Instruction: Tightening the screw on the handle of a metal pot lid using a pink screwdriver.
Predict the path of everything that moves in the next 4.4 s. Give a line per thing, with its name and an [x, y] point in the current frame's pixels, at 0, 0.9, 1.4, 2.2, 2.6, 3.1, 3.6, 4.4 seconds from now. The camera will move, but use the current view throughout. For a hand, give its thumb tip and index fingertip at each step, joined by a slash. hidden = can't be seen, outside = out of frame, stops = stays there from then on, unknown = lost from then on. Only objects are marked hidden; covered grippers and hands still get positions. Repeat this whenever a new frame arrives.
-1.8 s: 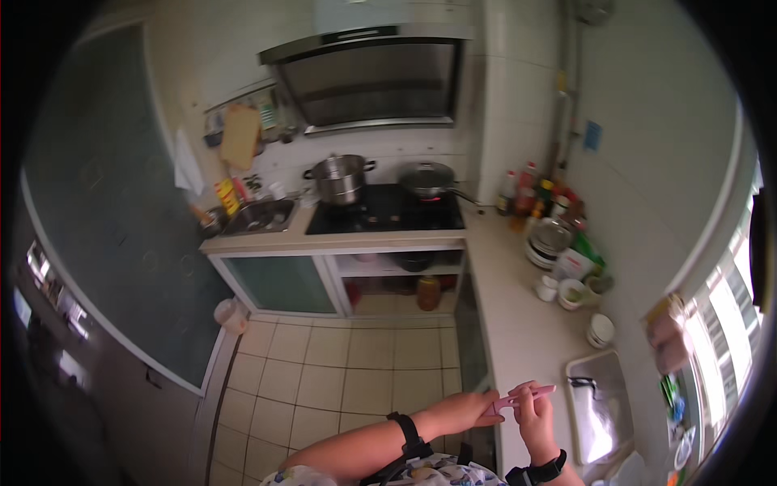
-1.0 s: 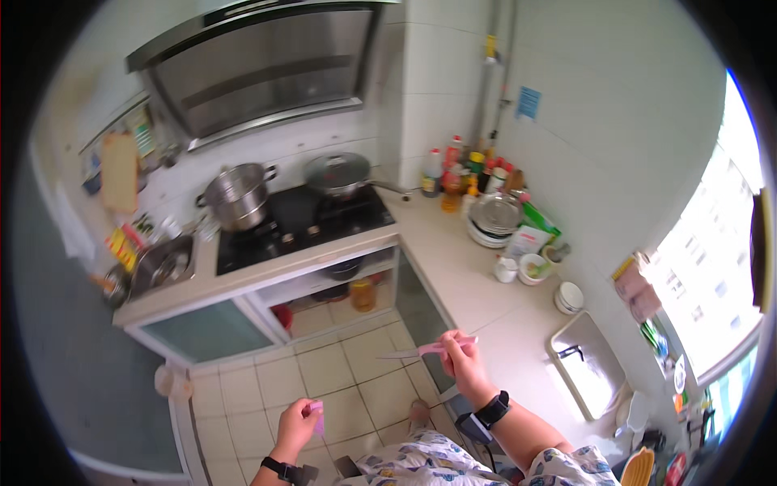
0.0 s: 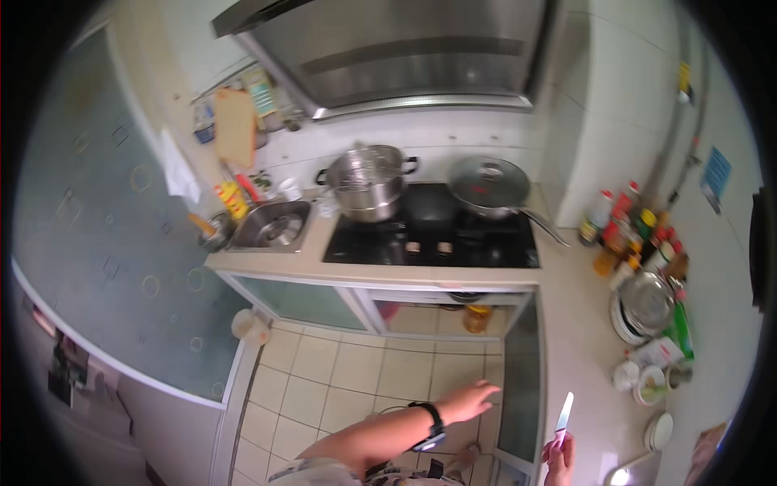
small knife with pink handle: [560, 434] [301, 270] [294, 245] [283, 243] [282, 243] [284, 245] stops
left hand: [490, 406]/[497, 389] [243, 325]/[242, 316] [259, 251]/[259, 241] [273, 248]/[277, 230] stops
right hand: [556, 447]/[558, 437] [300, 272]/[303, 270] [289, 246]/[291, 246] [283, 247]/[281, 241] [283, 246]/[281, 240] [284, 248]/[282, 242] stops

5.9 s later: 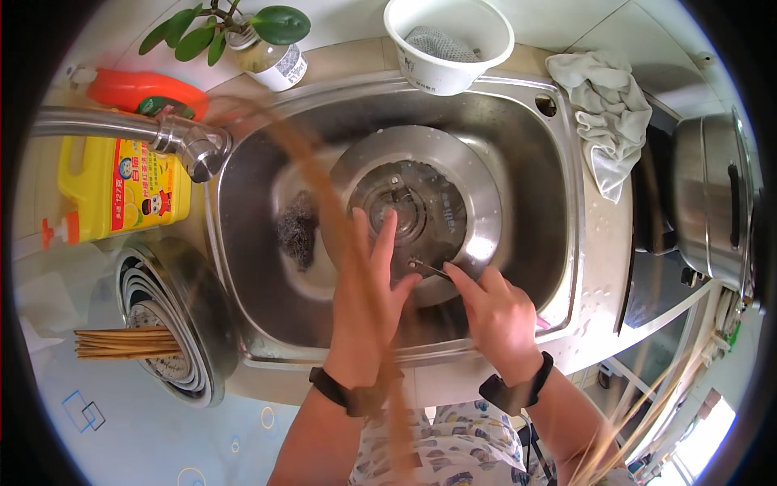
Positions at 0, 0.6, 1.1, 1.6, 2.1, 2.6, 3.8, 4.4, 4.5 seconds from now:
small knife with pink handle: [471, 287] [474, 291] [474, 289] [472, 291] [494, 280] [471, 270] [612, 312] [627, 322] [634, 329]
steel and glass pot lid: hidden hidden [410, 217] [411, 216] [411, 216] [410, 210] [498, 267] [581, 269] [559, 267]
right hand: [474, 296]/[451, 267] [474, 297]/[451, 269] [474, 295]/[452, 267] [474, 298]/[450, 271] [487, 283]/[480, 259] [419, 270]/[430, 257] [595, 314]/[606, 297] [619, 324]/[625, 312] [628, 327]/[631, 319]

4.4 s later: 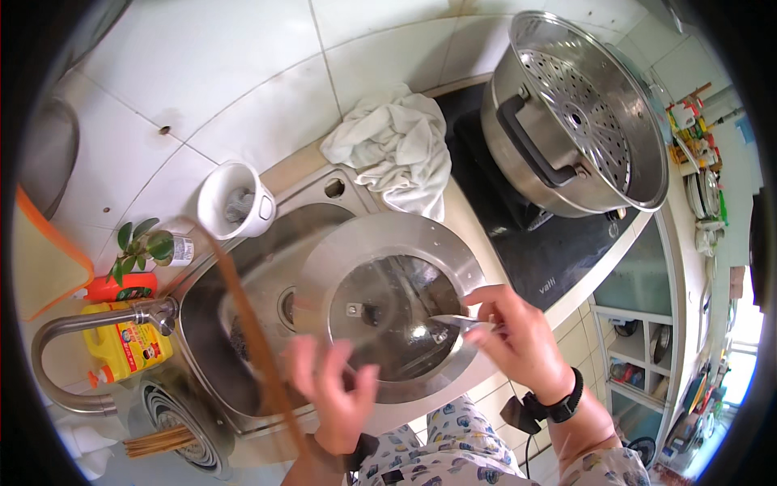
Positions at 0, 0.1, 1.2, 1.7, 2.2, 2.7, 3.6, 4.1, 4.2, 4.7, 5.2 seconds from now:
small knife with pink handle: [476, 326] [503, 324] [492, 335] [493, 337] [493, 341] [487, 347] [490, 343] [492, 346] [487, 349] [485, 356] [481, 361]
steel and glass pot lid: [388, 307] [393, 307] [413, 304] stops
left hand: [356, 358]/[326, 332] [425, 362]/[415, 336] [432, 344]/[428, 319] [420, 344]/[429, 320] [419, 343]/[429, 319] stops
right hand: [465, 332]/[468, 318] [494, 325]/[492, 317] [464, 338]/[482, 334] [466, 340]/[478, 337] [466, 342]/[480, 340] [463, 347]/[474, 342] [462, 341]/[475, 338] [462, 346]/[476, 345] [461, 350]/[472, 346] [460, 349]/[469, 346] [453, 355]/[465, 357]

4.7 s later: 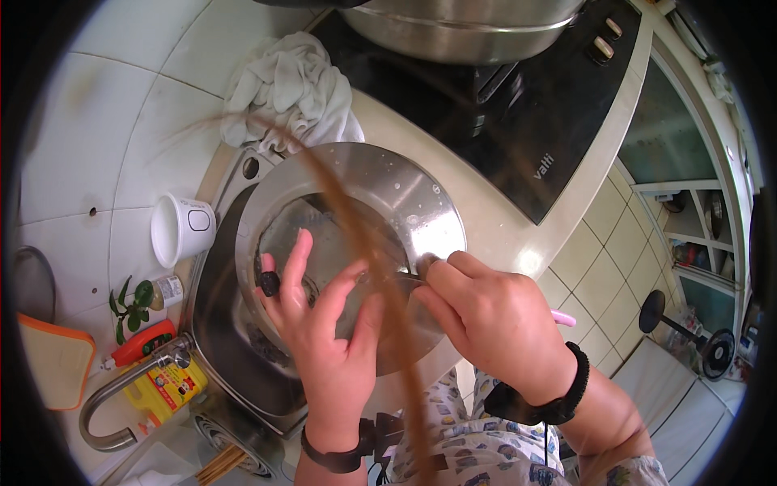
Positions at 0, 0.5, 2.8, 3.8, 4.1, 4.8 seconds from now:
small knife with pink handle: [467, 294] [464, 303] [458, 319] [503, 309] [505, 274] [511, 266]
steel and glass pot lid: [351, 260] [350, 260] [348, 263] [385, 284] [403, 280] [405, 277]
left hand: [372, 300]/[367, 266] [370, 296]/[367, 268] [349, 294]/[352, 263] [375, 354]/[353, 341] [389, 292]/[374, 270] [386, 268]/[381, 254]
right hand: [426, 294]/[441, 286] [418, 304]/[440, 302] [418, 303]/[439, 308] [456, 273]/[477, 282] [447, 248]/[478, 257] [449, 250]/[476, 255]

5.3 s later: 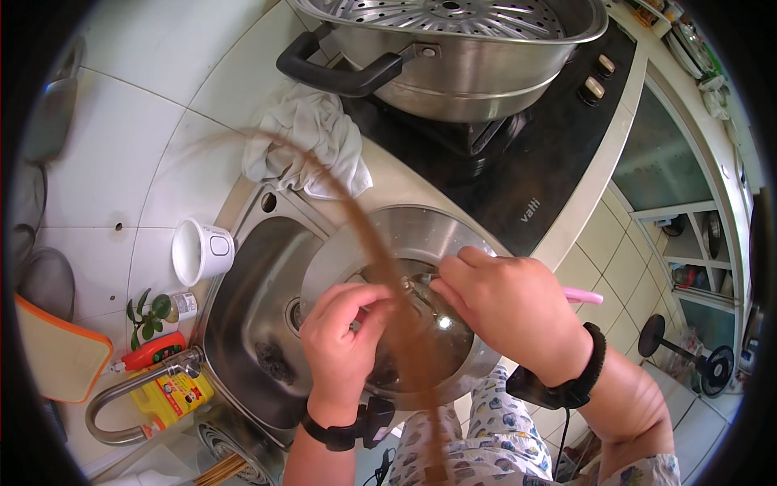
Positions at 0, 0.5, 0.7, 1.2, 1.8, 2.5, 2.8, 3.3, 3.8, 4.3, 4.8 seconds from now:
small knife with pink handle: [493, 287] [502, 282] [500, 283] [499, 291] [499, 293] [502, 296] [496, 307] [491, 325] [493, 326] [518, 288] [478, 329]
left hand: [389, 300]/[384, 290] [388, 300]/[384, 289] [385, 299]/[381, 288] [387, 299]/[383, 287] [390, 298]/[384, 286] [388, 298]/[382, 285] [391, 296]/[385, 284] [398, 295]/[389, 282] [394, 294]/[387, 283] [398, 299]/[382, 282] [449, 392]/[427, 368]
right hand: [443, 289]/[466, 284] [440, 282]/[465, 281] [445, 286]/[469, 285] [443, 294]/[466, 292] [445, 290]/[470, 290] [445, 290]/[469, 289] [440, 295]/[465, 299] [440, 293]/[465, 306] [442, 301]/[462, 312] [476, 301]/[471, 289] [486, 288]/[496, 282]

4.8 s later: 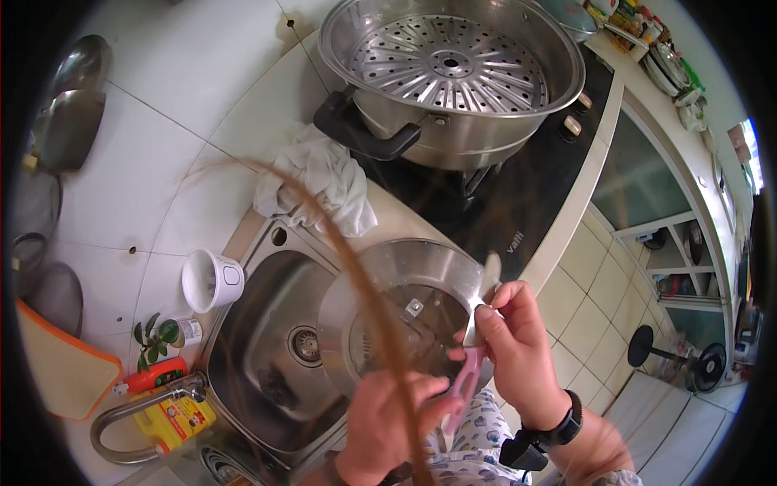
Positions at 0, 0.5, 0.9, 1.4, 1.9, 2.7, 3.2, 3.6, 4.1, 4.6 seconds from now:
small knife with pink handle: [475, 344] [465, 340] [458, 366] [487, 355] [478, 367] [476, 371] [474, 370] [464, 376] stops
left hand: [453, 400]/[434, 379] [470, 396]/[463, 366] [452, 393]/[451, 398] [407, 318]/[398, 307] [402, 319]/[393, 308] [401, 319]/[393, 309] [398, 318]/[392, 309] [400, 322]/[394, 311] stops
right hand: [480, 310]/[488, 304] [445, 338]/[444, 308] [432, 364]/[437, 336] [476, 335]/[461, 349] [467, 348]/[456, 361] [467, 352]/[455, 364] [461, 356]/[453, 365] [446, 382]/[447, 349] [451, 377]/[448, 357] [447, 370]/[449, 352]

